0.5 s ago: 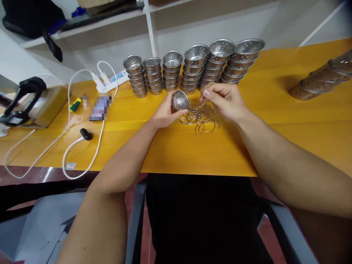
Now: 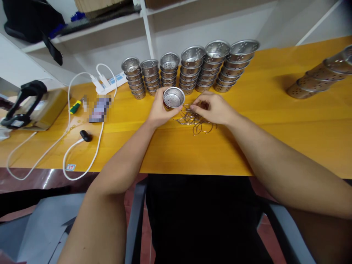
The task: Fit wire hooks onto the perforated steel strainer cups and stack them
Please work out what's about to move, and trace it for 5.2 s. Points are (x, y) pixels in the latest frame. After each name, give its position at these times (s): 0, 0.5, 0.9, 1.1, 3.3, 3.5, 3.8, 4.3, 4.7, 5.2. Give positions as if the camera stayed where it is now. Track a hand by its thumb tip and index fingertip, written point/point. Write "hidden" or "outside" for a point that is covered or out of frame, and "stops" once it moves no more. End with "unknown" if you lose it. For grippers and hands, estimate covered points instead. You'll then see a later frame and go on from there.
perforated steel strainer cup: (173, 99) (160, 52) (167, 56) (168, 56) (170, 54) stops
perforated steel strainer cup: (341, 61) (341, 61) (341, 61) (341, 61) (341, 61) (341, 61) (332, 55) (338, 1) (176, 91) (179, 106)
perforated steel strainer cup: (323, 74) (323, 74) (323, 74) (323, 74) (323, 74) (323, 74) (323, 74) (288, 32) (167, 98) (170, 109)
left hand: (183, 107)/(172, 88) (163, 68)/(156, 32) (167, 72)/(165, 43) (172, 72)/(169, 41) (178, 107)/(174, 106) (179, 109)/(177, 108) (180, 109)/(177, 109) (181, 108)/(177, 106) (176, 106)/(173, 93) (180, 113)/(178, 106)

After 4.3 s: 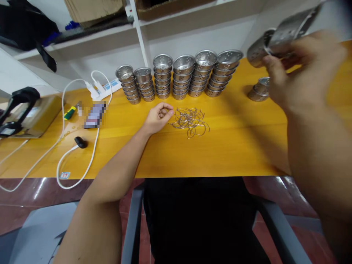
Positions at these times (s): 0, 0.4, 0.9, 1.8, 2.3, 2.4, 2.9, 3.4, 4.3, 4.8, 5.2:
perforated steel strainer cup: (294, 28) (168, 98) (171, 113) (171, 113) (171, 108) (171, 109) (168, 103) (174, 102) (177, 109) stops
perforated steel strainer cup: (262, 48) (160, 106) (163, 115) (164, 115) (162, 112) (162, 112) (162, 110) (166, 110) (133, 75) (142, 66) (142, 69)
left hand: (175, 113)/(171, 110) (170, 111)/(167, 98) (173, 118)/(172, 111) (170, 114)/(170, 109) (170, 110)/(168, 103) (170, 111)/(169, 102) (169, 104)/(164, 98) (173, 105)/(168, 99) (148, 81)/(132, 67) (153, 61)/(145, 64) (150, 72)/(147, 68)
right hand: (251, 64)/(259, 55) (166, 115)/(168, 118) (171, 126)/(179, 125) (189, 91)/(191, 104) (180, 112)/(178, 106) (177, 116)/(173, 101) (168, 117)/(174, 100) (167, 120)/(173, 93) (169, 121)/(169, 98) (169, 120)/(168, 102) (168, 120)/(167, 104)

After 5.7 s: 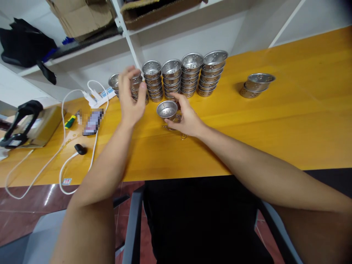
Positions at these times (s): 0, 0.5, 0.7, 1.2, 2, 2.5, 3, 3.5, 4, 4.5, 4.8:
perforated steel strainer cup: (168, 111) (168, 116) (168, 117) (161, 119) (161, 119) (155, 110) (163, 116) (206, 107) (229, 91) stops
perforated steel strainer cup: (260, 82) (260, 82) (260, 82) (260, 82) (260, 82) (260, 82) (260, 82) (260, 82) (263, 73) (266, 65) (191, 97)
left hand: (145, 89)/(140, 74) (171, 133)/(169, 106) (175, 132)/(169, 107) (164, 131)/(167, 114) (164, 130)/(166, 111) (166, 117)/(155, 104) (172, 127)/(162, 104) (169, 121)/(162, 104) (168, 119)/(163, 107) (167, 118)/(162, 107) (172, 125)/(166, 103)
right hand: (165, 122)/(165, 96) (159, 125)/(170, 120) (158, 125)/(175, 120) (164, 127)/(173, 123) (167, 122)/(174, 121) (166, 123)/(171, 119) (163, 126)/(163, 100) (202, 112)/(201, 103) (228, 89)/(233, 78) (253, 80)/(257, 71) (188, 112)/(190, 108)

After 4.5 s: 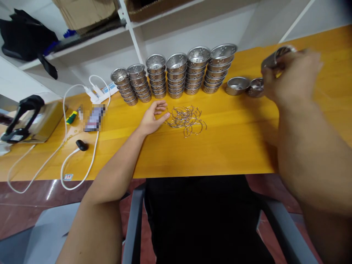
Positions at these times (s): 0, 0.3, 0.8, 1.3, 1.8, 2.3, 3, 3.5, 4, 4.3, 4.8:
perforated steel strainer cup: (277, 59) (197, 92) (176, 117) (178, 116) (179, 116) (172, 112) (178, 114) (183, 114) (199, 101) (220, 84) hidden
left hand: (170, 115)/(165, 103) (175, 122)/(169, 100) (184, 133)/(182, 105) (180, 128)/(182, 114) (179, 130)/(181, 114) (176, 122)/(173, 106) (180, 128)/(174, 106) (180, 130)/(179, 108) (180, 128)/(181, 110) (179, 125)/(179, 111) (177, 123)/(177, 110)
right hand: (261, 76)/(266, 67) (192, 108)/(194, 105) (176, 133)/(177, 127) (184, 125)/(189, 124) (183, 127)/(189, 129) (191, 119)/(192, 122) (185, 124)/(180, 100) (185, 131)/(177, 105) (192, 118)/(192, 93) (209, 98)/(219, 74) unknown

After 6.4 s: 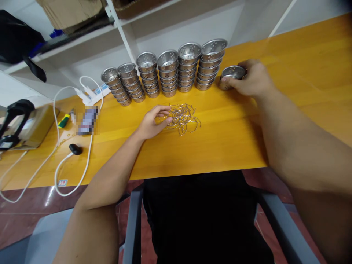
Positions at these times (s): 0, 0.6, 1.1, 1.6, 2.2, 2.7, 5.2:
perforated steel strainer cup: (228, 82) (228, 82) (228, 82) (212, 94) (172, 113) (167, 112) (242, 77)
perforated steel strainer cup: (233, 74) (233, 74) (231, 75) (215, 86) (182, 111) (194, 92) (248, 71)
left hand: (172, 120)/(171, 110) (171, 120)/(170, 110) (170, 120)/(170, 109) (170, 120)/(170, 109) (179, 133)/(174, 103) (174, 126)/(165, 103) (172, 122)/(173, 110)
right hand: (221, 83)/(234, 69) (227, 96)/(237, 71) (218, 92)/(239, 68) (206, 103)/(208, 75) (179, 132)/(175, 100) (187, 111)/(187, 77) (229, 83)/(255, 62)

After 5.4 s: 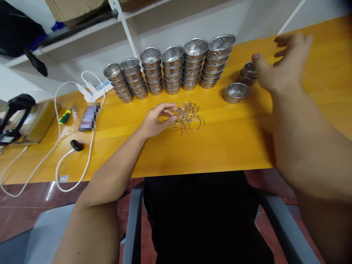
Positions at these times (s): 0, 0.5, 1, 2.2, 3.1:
perforated steel strainer cup: (237, 92) (228, 98) (225, 88) (171, 110) (175, 113)
left hand: (176, 119)/(176, 108) (175, 120)/(176, 110) (175, 120)/(176, 109) (175, 123)/(174, 100) (177, 125)/(179, 104)
right hand: (253, 62)/(270, 42) (222, 96)/(210, 91) (213, 91)/(206, 87) (175, 128)/(169, 124) (174, 120)/(186, 122)

